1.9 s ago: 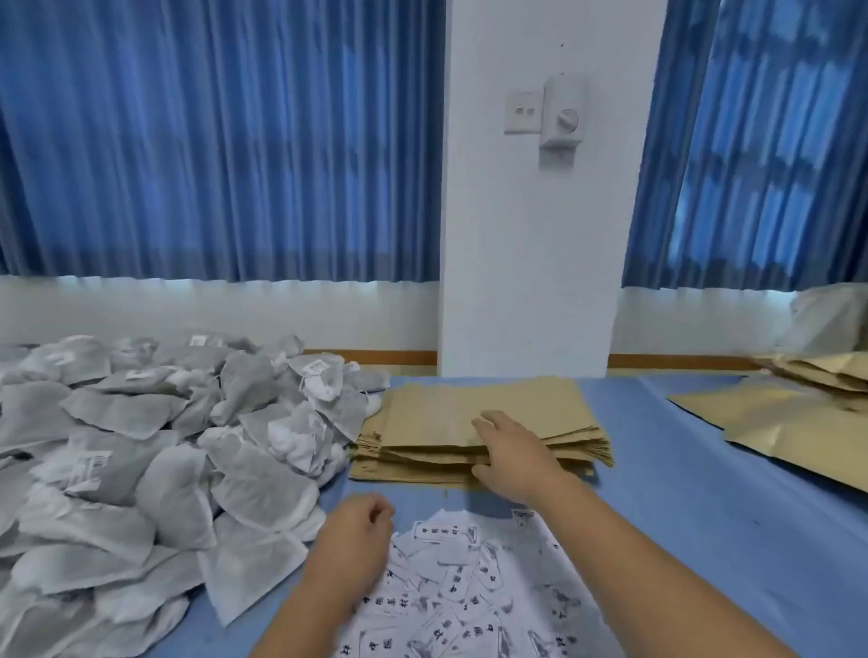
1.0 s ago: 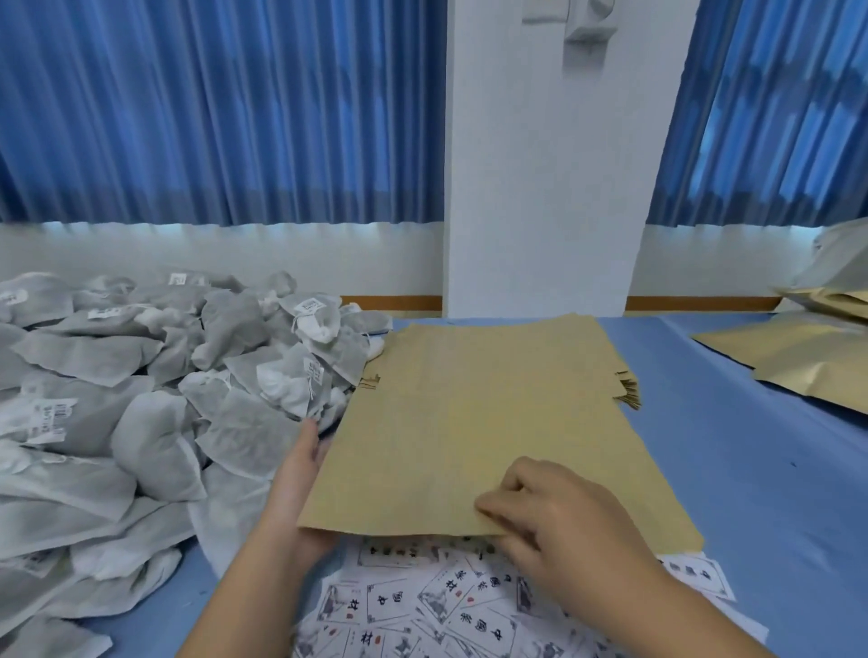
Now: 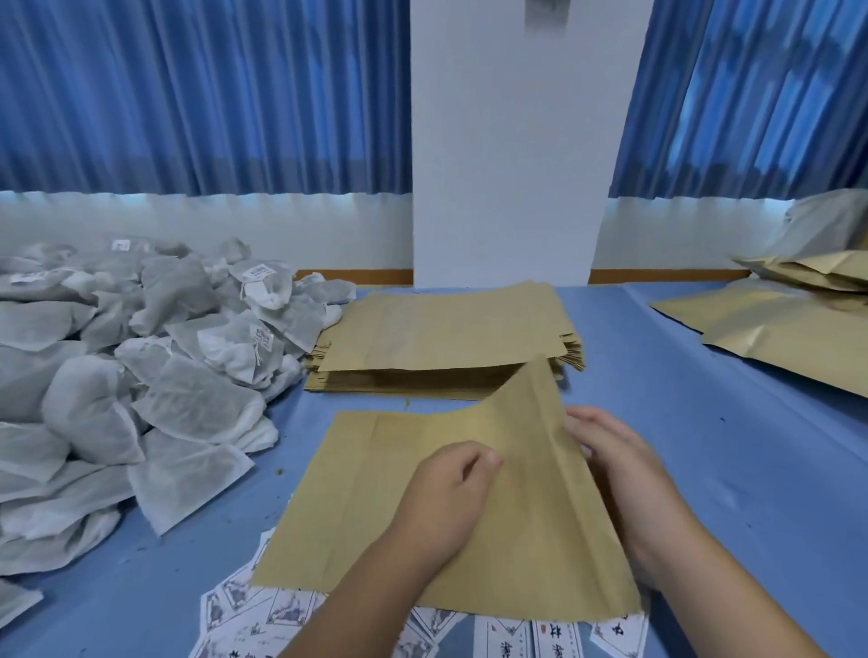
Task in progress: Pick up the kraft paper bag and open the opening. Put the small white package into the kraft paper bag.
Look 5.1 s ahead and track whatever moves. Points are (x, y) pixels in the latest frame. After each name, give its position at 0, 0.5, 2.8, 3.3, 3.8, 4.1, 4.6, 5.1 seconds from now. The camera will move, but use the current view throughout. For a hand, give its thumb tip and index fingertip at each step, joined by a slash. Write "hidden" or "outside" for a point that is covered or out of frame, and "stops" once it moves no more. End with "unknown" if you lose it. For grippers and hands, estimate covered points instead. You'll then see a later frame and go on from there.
kraft paper bag with window: (454, 502) (429, 518) hidden hidden hidden (373, 341) (420, 319) (408, 334)
right hand: (556, 422)/(545, 415) (498, 457)/(496, 450) unknown

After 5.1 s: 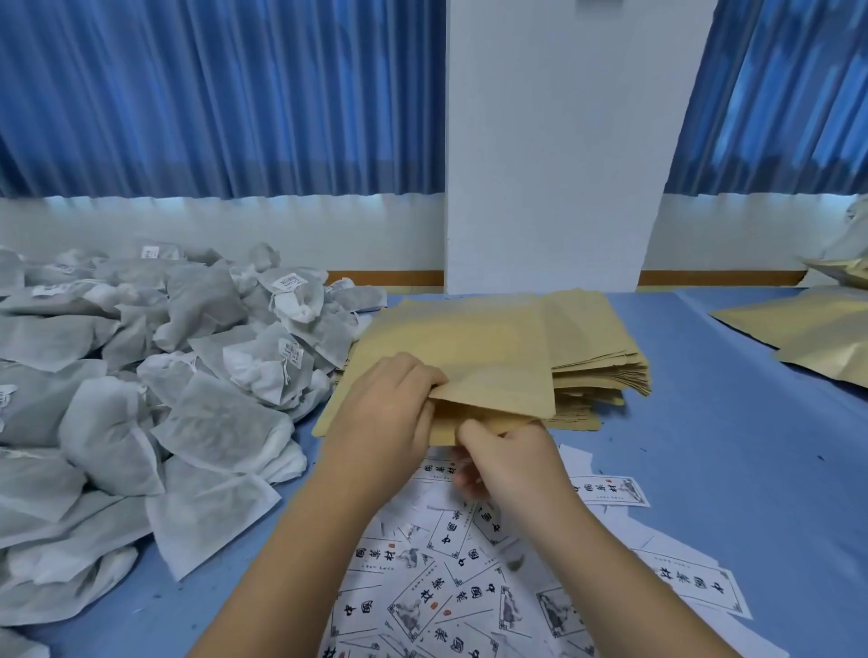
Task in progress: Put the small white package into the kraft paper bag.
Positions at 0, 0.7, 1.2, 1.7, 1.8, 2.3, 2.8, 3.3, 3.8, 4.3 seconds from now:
kraft paper bag with window: (454, 360) (465, 360) (476, 371) (454, 353) (450, 351) (462, 346) (460, 351) (467, 347) (470, 335) (468, 348)
small white sachet: (221, 426) (221, 426) (221, 426) (221, 426) (221, 426) (262, 402) (317, 394) (348, 428) (396, 411) (401, 436)
left hand: (422, 391)/(433, 386) (374, 394)/(417, 347) (391, 419)/(443, 386) (236, 430)/(269, 349) (222, 437)/(271, 353) (273, 414)/(256, 397) (317, 407)/(299, 377) (347, 460)/(347, 436) (397, 456)/(420, 401) (421, 432)/(409, 443)
right hand: (461, 429)/(452, 449) (468, 425)/(486, 468) (475, 408)/(463, 417) (470, 378)/(440, 361) (464, 376)/(435, 360) (470, 376)/(444, 354) (471, 383)/(450, 374) (480, 383)/(469, 373) (474, 383)/(446, 362) (465, 386)/(457, 382)

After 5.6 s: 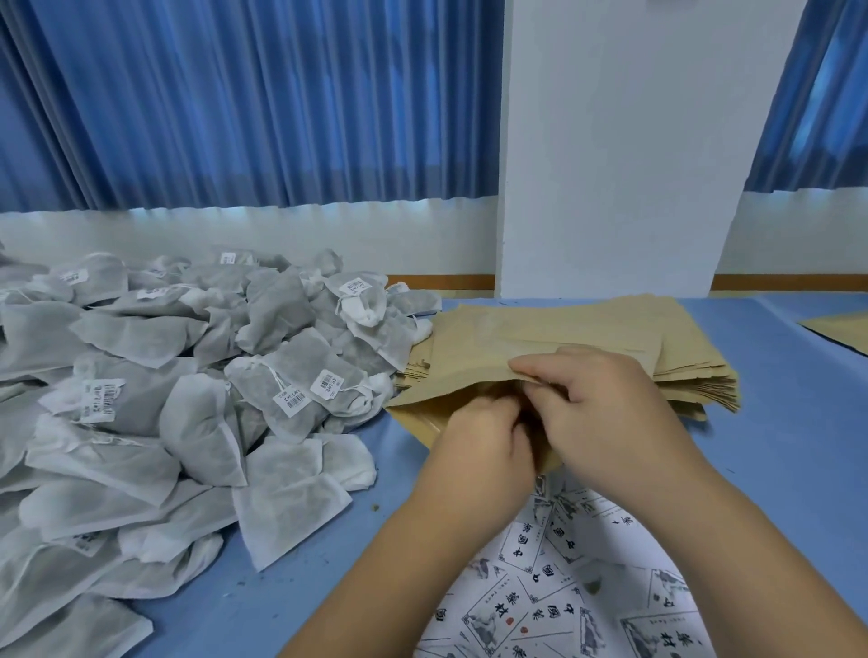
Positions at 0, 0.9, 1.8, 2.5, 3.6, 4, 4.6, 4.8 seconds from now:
kraft paper bag with window: (529, 360) (544, 362) (553, 350) (566, 346) (532, 351) (553, 364) (543, 368) (545, 366)
small white sachet: (292, 381) (307, 367) (503, 420) (551, 410) (528, 380) stops
small white sachet: (285, 498) (285, 498) (285, 498) (285, 498) (285, 498) (285, 498) (295, 467) (307, 479)
left hand: (516, 417)/(522, 434) (310, 406)/(348, 375) (471, 444)/(514, 424) (519, 439)/(520, 423) (517, 404)/(524, 402) (415, 433)/(410, 429) (297, 493)/(310, 456) (322, 441)/(333, 435)
right hand: (530, 381)/(522, 375) (561, 396)/(534, 383) (563, 388)/(529, 363) (555, 376)/(549, 366) (553, 359)/(519, 339) (581, 367)/(544, 343) (568, 374)/(532, 349) (570, 374)/(534, 350)

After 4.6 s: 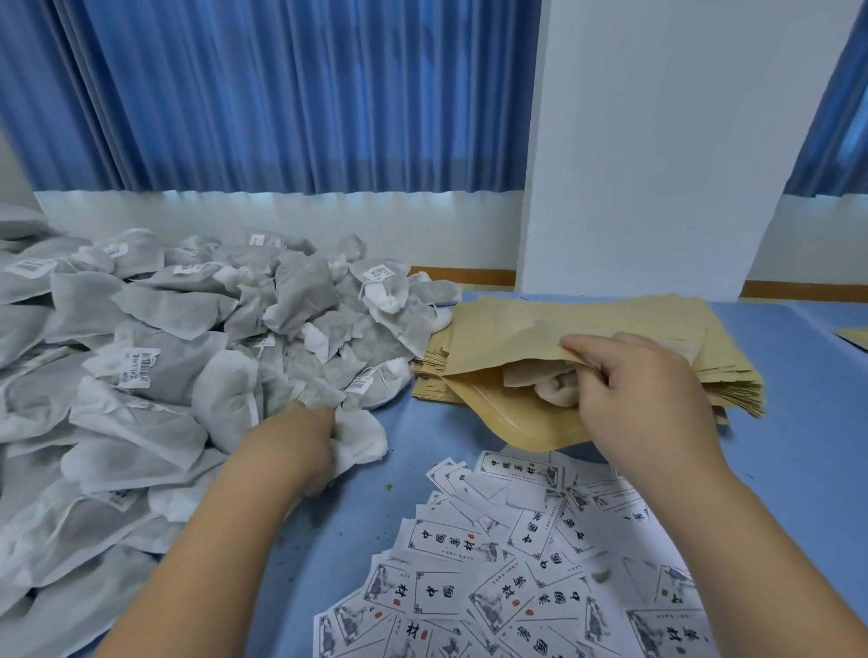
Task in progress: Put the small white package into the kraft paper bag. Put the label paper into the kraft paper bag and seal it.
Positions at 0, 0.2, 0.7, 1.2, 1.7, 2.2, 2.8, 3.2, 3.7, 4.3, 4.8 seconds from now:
kraft paper bag with window: (563, 360) (564, 358) (571, 350) (564, 349) (565, 341) (568, 349) (576, 361) stops
small white sachet: (315, 441) (327, 452) (504, 374) (564, 402) (534, 377) (545, 378) (557, 379) stops
printed white paper label: (514, 468) (514, 468) (514, 468) (514, 468) (514, 468) (514, 468) (514, 468) (522, 479) (525, 470) (509, 427) (516, 421)
left hand: (315, 468)/(328, 434) (340, 419)/(351, 414) (487, 370)/(517, 367) (537, 434)/(518, 427) (531, 361)/(501, 383) (538, 390)/(547, 391) (491, 503)/(512, 494) (496, 481)/(491, 484) (486, 469)/(501, 462) (478, 407)/(476, 418) (496, 444)/(495, 451)
right hand: (587, 367)/(553, 340) (590, 367)/(554, 341) (595, 361)/(559, 340) (585, 360)/(553, 335) (565, 359)/(542, 338) (568, 354)/(553, 352) (591, 360)/(566, 328) (594, 360)/(564, 331) (596, 360)/(568, 332) (595, 360)/(567, 332) (589, 356)/(563, 327)

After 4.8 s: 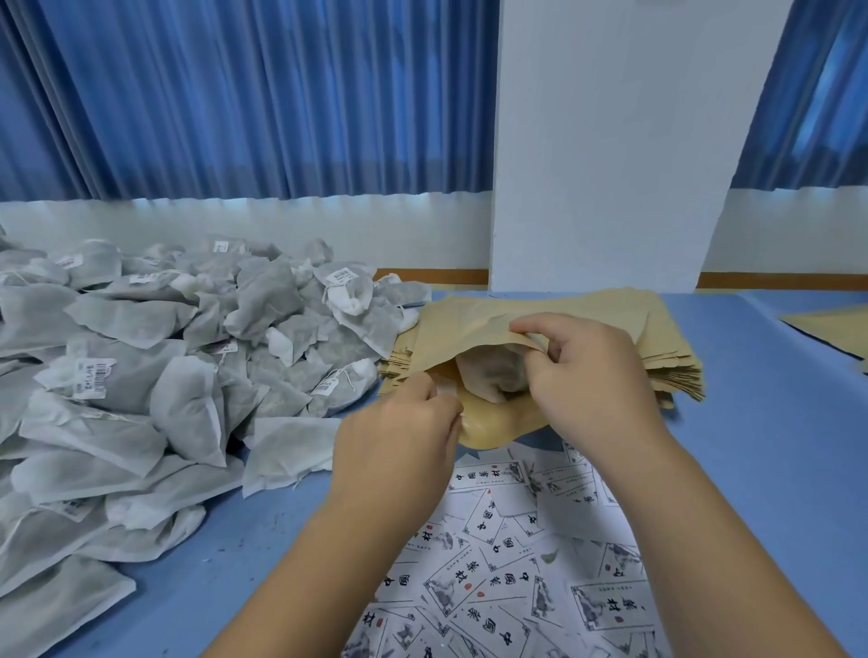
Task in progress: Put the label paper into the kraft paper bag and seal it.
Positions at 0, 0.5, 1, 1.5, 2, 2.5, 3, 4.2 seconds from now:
kraft paper bag with window: (522, 350) (518, 351) (508, 347) (460, 397) (436, 505) (432, 487) (433, 490) (446, 489)
printed white paper label: (461, 413) (469, 407) (476, 402) (476, 402) hidden hidden hidden hidden
left hand: (447, 436)/(444, 443) (482, 404)/(487, 404) (450, 380)/(427, 313) (352, 420)/(406, 360) (323, 626)/(408, 539) (399, 650)/(422, 569) (402, 642)/(414, 571) (289, 617)/(332, 580)
right hand: (530, 349)/(505, 322) (519, 345)/(496, 319) (520, 338)/(497, 317) (480, 382)/(450, 357) (484, 639)/(443, 580) (454, 657)/(428, 573) (473, 657)/outside (583, 573)/(559, 560)

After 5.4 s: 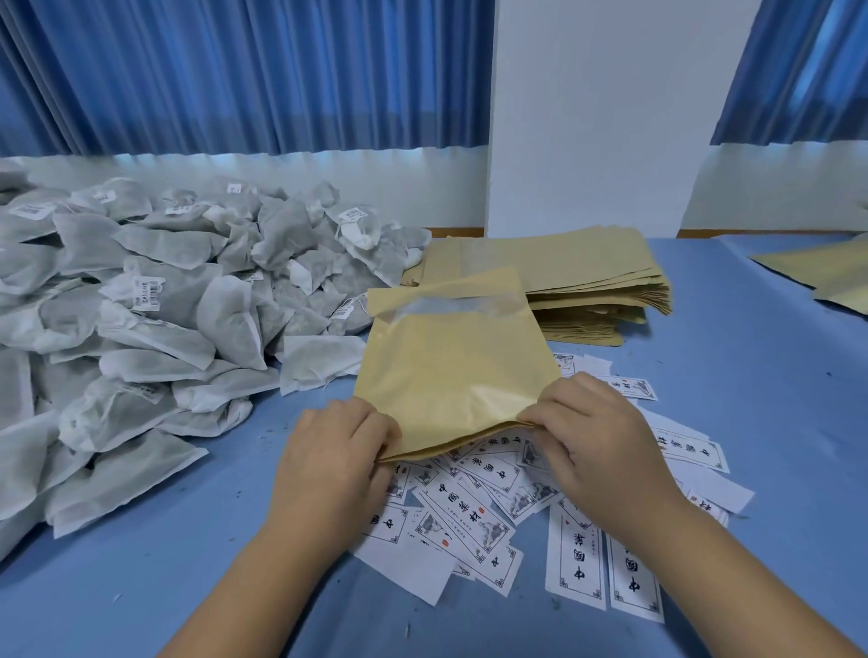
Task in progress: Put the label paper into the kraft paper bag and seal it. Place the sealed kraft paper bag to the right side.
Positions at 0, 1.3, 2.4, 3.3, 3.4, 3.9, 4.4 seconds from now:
kraft paper bag with window: (456, 364) (432, 369) (433, 366) (429, 344) (432, 327) (672, 306) outside
left hand: (375, 453)/(383, 443) (401, 455)/(404, 458) (371, 455)/(383, 447) (344, 448)/(350, 394) (342, 418)/(329, 372) (536, 339)/(540, 350) outside
right hand: (544, 425)/(529, 419) (505, 457)/(488, 456) (530, 427)/(512, 416) (481, 444)/(473, 374) (490, 430)/(483, 361) (732, 391)/(711, 338) outside

